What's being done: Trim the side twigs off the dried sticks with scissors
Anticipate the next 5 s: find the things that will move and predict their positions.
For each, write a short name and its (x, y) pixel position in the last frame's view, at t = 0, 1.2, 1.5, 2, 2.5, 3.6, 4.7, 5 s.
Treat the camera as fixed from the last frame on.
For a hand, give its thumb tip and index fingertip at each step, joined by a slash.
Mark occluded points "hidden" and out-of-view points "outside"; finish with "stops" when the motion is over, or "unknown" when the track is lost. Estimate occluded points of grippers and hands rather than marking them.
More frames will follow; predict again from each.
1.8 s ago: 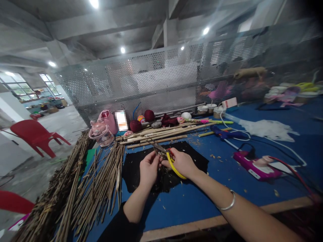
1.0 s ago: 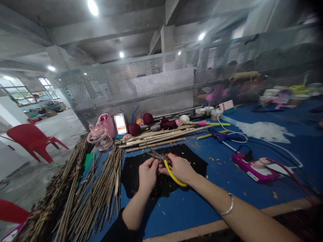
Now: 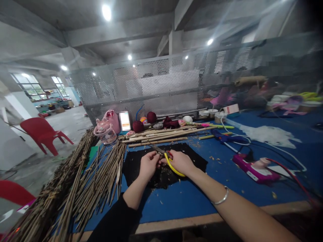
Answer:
scissors with yellow and red handles: (167, 157) (166, 158) (166, 157) (166, 157) (166, 157) (166, 157) (174, 149) (173, 149)
thin dried stick: (159, 157) (158, 158) (158, 156) (158, 157) (158, 156) (157, 156) (119, 150) hidden
left hand: (162, 155)/(162, 155) (160, 154)/(161, 154) (159, 153)/(160, 153) (159, 153)/(161, 156) (157, 153)/(159, 155) (156, 152)/(158, 156) (127, 155)/(125, 155) (120, 158)/(119, 158)
right hand: (162, 160)/(170, 159) (160, 164)/(167, 155) (160, 161)/(168, 157) (160, 162)/(168, 156) (162, 159)/(171, 160) (161, 162)/(170, 161) (170, 151)/(176, 152) (169, 152)/(176, 154)

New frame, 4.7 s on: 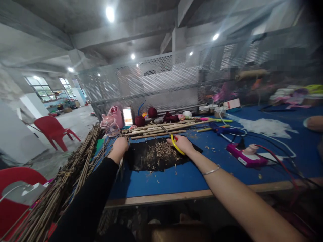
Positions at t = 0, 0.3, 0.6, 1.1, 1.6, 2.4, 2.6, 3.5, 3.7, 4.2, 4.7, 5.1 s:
scissors with yellow and red handles: (172, 139) (171, 140) (171, 140) (174, 136) (181, 130) (184, 130) (183, 131) (185, 130) (186, 129) (168, 138) (174, 133) (179, 130)
dried stick with a crooked tip: hidden hidden (109, 145) (137, 140) (157, 166) (166, 166) (158, 164) (146, 140) (152, 157) (165, 155) (158, 159) (158, 162)
left hand: (129, 145)/(128, 144) (124, 147)/(122, 147) (119, 144)/(119, 145) (141, 139)/(141, 138) (167, 152)/(165, 155) (144, 145)/(143, 146) (166, 151)/(167, 158) (146, 132)/(148, 131) (159, 140)/(161, 140) (156, 140)/(155, 140) (160, 142)/(160, 143) (166, 146)/(166, 148)
right hand: (168, 141)/(175, 143) (167, 142)/(174, 144) (167, 142)/(174, 145) (169, 137)/(173, 139) (171, 135)/(175, 135) stops

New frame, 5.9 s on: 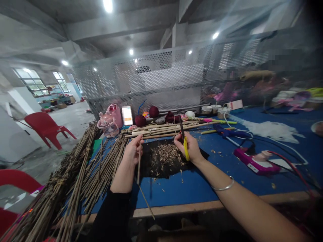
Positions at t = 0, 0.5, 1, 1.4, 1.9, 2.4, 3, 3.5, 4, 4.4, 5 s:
scissors with yellow and red handles: (184, 138) (179, 141) (188, 134) (185, 134) (178, 140) (173, 149) stops
dried stick with a crooked tip: (139, 153) (168, 145) (173, 143) (168, 154) (176, 167) (169, 159) stops
left hand: (142, 135)/(143, 137) (139, 136)/(139, 135) (169, 145)/(172, 144) (168, 144)/(168, 148) (176, 152)/(176, 157) (167, 146)/(166, 148) (168, 149)/(168, 150) (167, 147)/(166, 149) (167, 148)/(167, 150) (166, 148)/(165, 149) (165, 146)/(166, 146)
right hand: (175, 141)/(177, 141) (172, 150)/(172, 147) (184, 141)/(182, 137) (175, 136)/(176, 141) (169, 144)/(173, 145) (169, 156)/(171, 150) (168, 157)/(172, 151) (169, 154)/(173, 152) (168, 156)/(172, 150) (167, 153)/(172, 153) (167, 155)/(171, 149)

